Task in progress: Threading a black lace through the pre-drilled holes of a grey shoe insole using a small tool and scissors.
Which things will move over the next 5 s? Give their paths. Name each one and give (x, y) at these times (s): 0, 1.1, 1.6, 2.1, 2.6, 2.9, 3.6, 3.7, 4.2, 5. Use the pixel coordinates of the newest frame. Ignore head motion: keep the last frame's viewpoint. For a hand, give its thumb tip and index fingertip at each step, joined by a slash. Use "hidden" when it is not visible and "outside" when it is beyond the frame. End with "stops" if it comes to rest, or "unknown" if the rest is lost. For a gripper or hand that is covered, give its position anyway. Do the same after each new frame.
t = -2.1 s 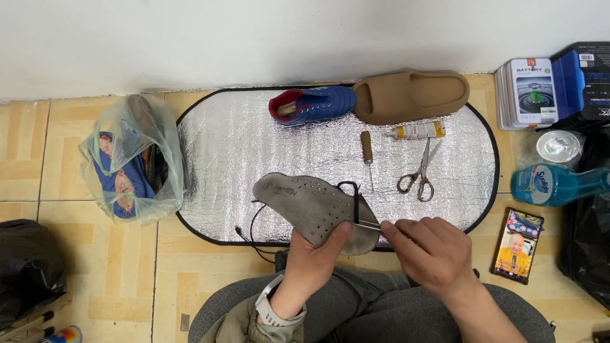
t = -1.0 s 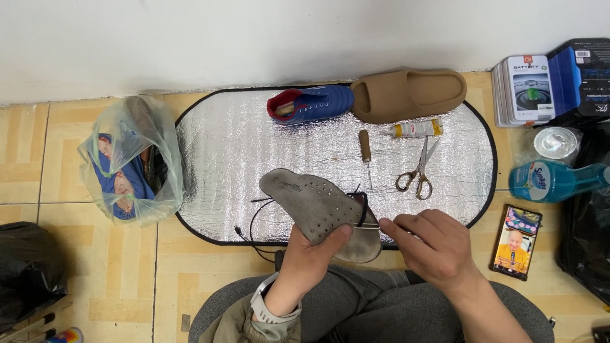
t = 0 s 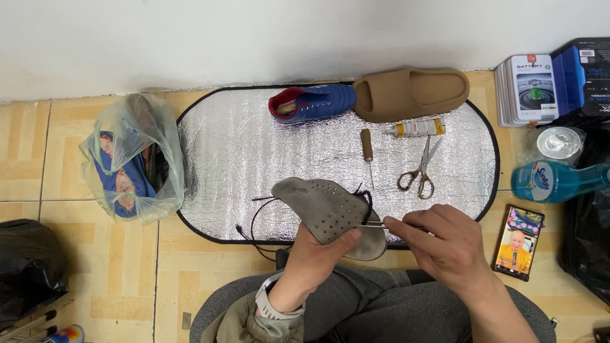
grey perforated insole: (328, 213) (323, 211) (321, 206) (321, 207) (320, 208) (319, 208) (317, 208) stops
metal tweezers: (378, 225) (372, 225) (377, 226) (371, 225) (369, 224) (369, 222) (361, 220) (361, 219) (366, 220) (358, 220)
left hand: (354, 234)/(352, 215) (352, 232)/(352, 224) (351, 233)/(353, 223) (351, 232)/(353, 224) (347, 229)/(348, 225) (345, 227)/(345, 213) stops
right hand: (402, 230)/(388, 222) (396, 234)/(385, 225) (391, 239)/(381, 224) (396, 237)/(382, 221) (392, 237)/(382, 227) (392, 233)/(383, 225) (391, 232)/(373, 219) (389, 230)/(374, 214) (383, 237)/(374, 216) (388, 241)/(369, 220)

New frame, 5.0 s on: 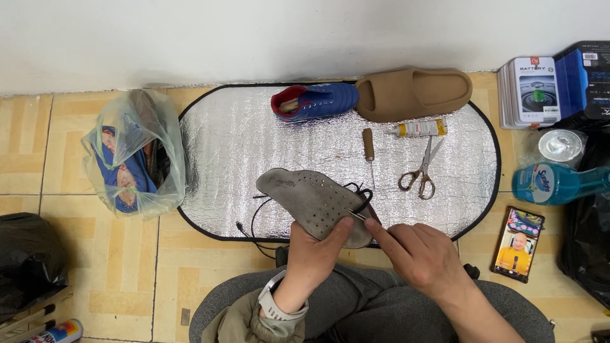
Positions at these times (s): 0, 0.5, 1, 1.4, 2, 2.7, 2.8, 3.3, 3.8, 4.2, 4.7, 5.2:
grey perforated insole: (315, 204) (315, 203) (313, 203) (314, 204) (286, 194) (295, 197) (296, 199) (318, 199) (316, 196) (318, 199) (332, 209) (348, 225)
black shoelace: (367, 197) (368, 197) (362, 196) (362, 197) (330, 180) (343, 189) (343, 188) (361, 193) (371, 209) (377, 205) (373, 207) (357, 206)
metal tweezers: (362, 217) (368, 219) (413, 239) (423, 209) (432, 179) (387, 205) stops
scissors with brown handles: (422, 171) (422, 171) (422, 171) (422, 171) (422, 171) (419, 175) (417, 179) (391, 168) (423, 187) (462, 151) (392, 197) (370, 197)
left hand: (346, 222)/(348, 222) (349, 224)/(349, 218) (342, 220)/(344, 220) (342, 223)/(342, 216) (316, 206)/(310, 193) (341, 221)/(321, 195) (342, 221)/(325, 196) (348, 218)/(337, 198) (360, 225)/(349, 213) (360, 227)/(352, 216) (357, 231)/(353, 214) (379, 243)/(372, 223)
right hand: (389, 240)/(371, 218) (394, 234)/(378, 213) (432, 247)/(416, 249) (535, 275)/(515, 268) (437, 184)/(434, 181) (416, 186)/(433, 188) (409, 196)/(429, 198) (392, 198)/(396, 180) (382, 213)/(397, 189) (434, 162)/(453, 165) (385, 222)/(391, 207) (372, 224)/(378, 209)

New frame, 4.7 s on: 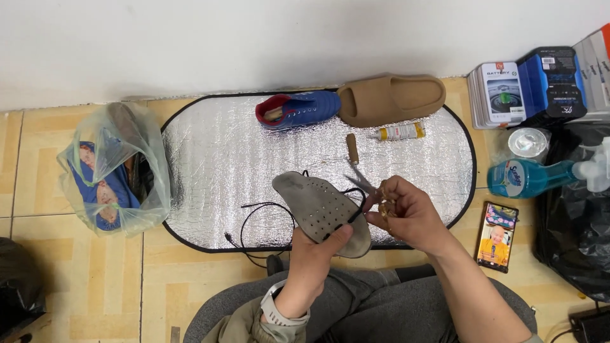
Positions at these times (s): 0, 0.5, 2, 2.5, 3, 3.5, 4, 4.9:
grey perforated insole: (320, 211) (336, 225) (269, 228) (269, 228) (271, 227) (271, 227) (274, 228) (277, 225)
black shoelace: (358, 207) (343, 206) (262, 214) (262, 215) (264, 213) (266, 212) (270, 213) (275, 208)
scissors with brown handles: (376, 194) (355, 196) (351, 241) (348, 242) (347, 246) (353, 240) (355, 243) (358, 237)
left hand: (344, 230)/(340, 214) (366, 240)/(358, 222) (298, 226)/(296, 214) (297, 226)/(293, 211) (298, 228)/(288, 213) (299, 226)/(301, 216) (305, 229)/(300, 211) (307, 226)/(306, 212)
right hand: (371, 220)/(375, 205) (358, 223)/(363, 208) (366, 254)/(383, 246) (365, 255)/(380, 253) (356, 264)/(375, 265) (369, 252)/(383, 253) (365, 254)/(383, 256) (366, 253)/(380, 242)

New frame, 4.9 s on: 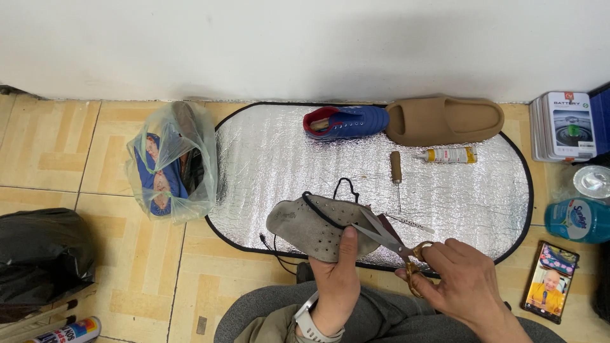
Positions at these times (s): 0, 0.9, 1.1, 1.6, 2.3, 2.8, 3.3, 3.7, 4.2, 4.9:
grey perforated insole: (320, 229) (316, 229) (321, 231) (321, 230) (323, 227) (329, 226) (330, 224) (336, 221) (377, 240) (370, 226)
black shoelace: (320, 212) (321, 212) (326, 213) (328, 212) (334, 210) (339, 208) (340, 209) (345, 208) (373, 222) (371, 207)
scissors with brown handles: (402, 252) (400, 245) (403, 244) (399, 247) (401, 243) (413, 240) (419, 227) (454, 194) (437, 202) (440, 207)
left hand: (350, 234)/(349, 221) (355, 236)/(358, 231) (358, 237)/(361, 233) (360, 238)/(361, 230) (361, 239)/(362, 231) (366, 239)/(369, 231) (365, 240)/(367, 239) (361, 236)/(363, 239) (376, 221)/(370, 227) (383, 231)/(373, 205)
right hand: (404, 271)/(420, 262) (408, 260)/(422, 261) (405, 260)/(421, 260) (399, 262)/(417, 258) (405, 257)/(423, 257) (404, 256)/(424, 262) (408, 248)/(421, 251) (446, 212)/(462, 226) (438, 219)/(432, 215) (422, 229)/(421, 222)

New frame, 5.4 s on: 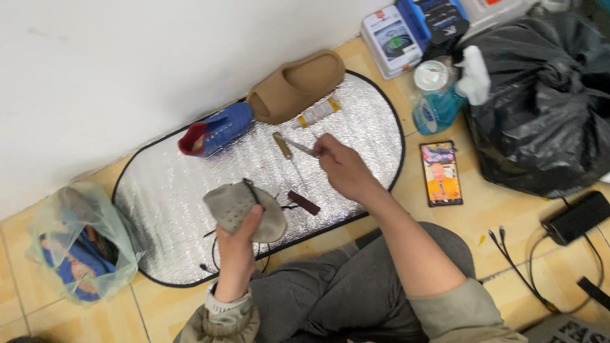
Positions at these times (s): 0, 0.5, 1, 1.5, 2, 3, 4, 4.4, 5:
grey perforated insole: (244, 212) (256, 202) (234, 208) (237, 211) (245, 205) (240, 205) (217, 215) (245, 219) (232, 220)
black shoelace: (253, 191) (267, 184) (239, 188) (244, 191) (253, 193) (246, 191) (225, 200) (243, 199) (243, 200)
metal tweezers: (303, 149) (261, 167) (256, 179) (258, 178) (272, 197) (290, 178) (322, 155) (249, 215) (224, 221)
left hand: (258, 212)/(250, 197) (271, 208)/(273, 203) (243, 204)/(240, 203) (236, 207)/(250, 207) (243, 217)/(253, 213) (240, 218)/(254, 203) (219, 227)/(237, 218) (253, 232)/(252, 215) (259, 232)/(259, 230)
right hand: (328, 162)/(316, 154) (293, 177)/(289, 184) (307, 188)/(301, 184) (301, 188)/(295, 184) (283, 225)/(279, 223) (301, 202)/(300, 198) (335, 189)/(333, 166) (304, 219)/(296, 208) (291, 219)/(281, 206)

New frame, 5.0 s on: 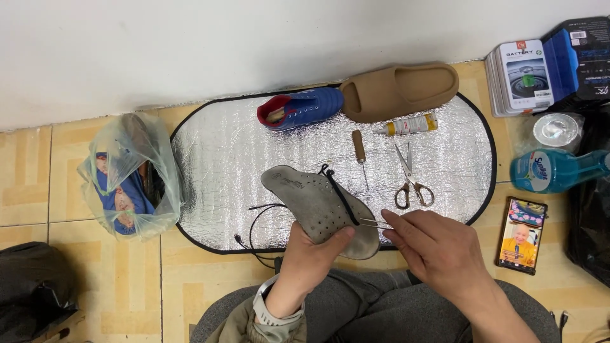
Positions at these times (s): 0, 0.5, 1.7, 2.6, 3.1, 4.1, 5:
grey perforated insole: (321, 210) (321, 209) (331, 224) (330, 223) (327, 217) stops
black shoelace: (339, 193) (340, 194) (354, 212) (354, 213) (348, 207) stops
metal tweezers: (377, 224) (375, 225) (376, 246) (375, 245) (365, 237) (371, 240) (363, 237)
left hand: (348, 232)/(348, 230) (349, 233)/(349, 235) (346, 254)/(351, 235) (344, 253)/(349, 238) (342, 244)/(347, 232) (341, 248)/(348, 231) (339, 242)/(346, 226)
right hand: (391, 232)/(387, 215) (389, 231)/(383, 216) (390, 255)/(376, 252) (389, 252)/(374, 249) (393, 241)/(374, 228) (389, 248)/(375, 238) (391, 234)/(373, 226)

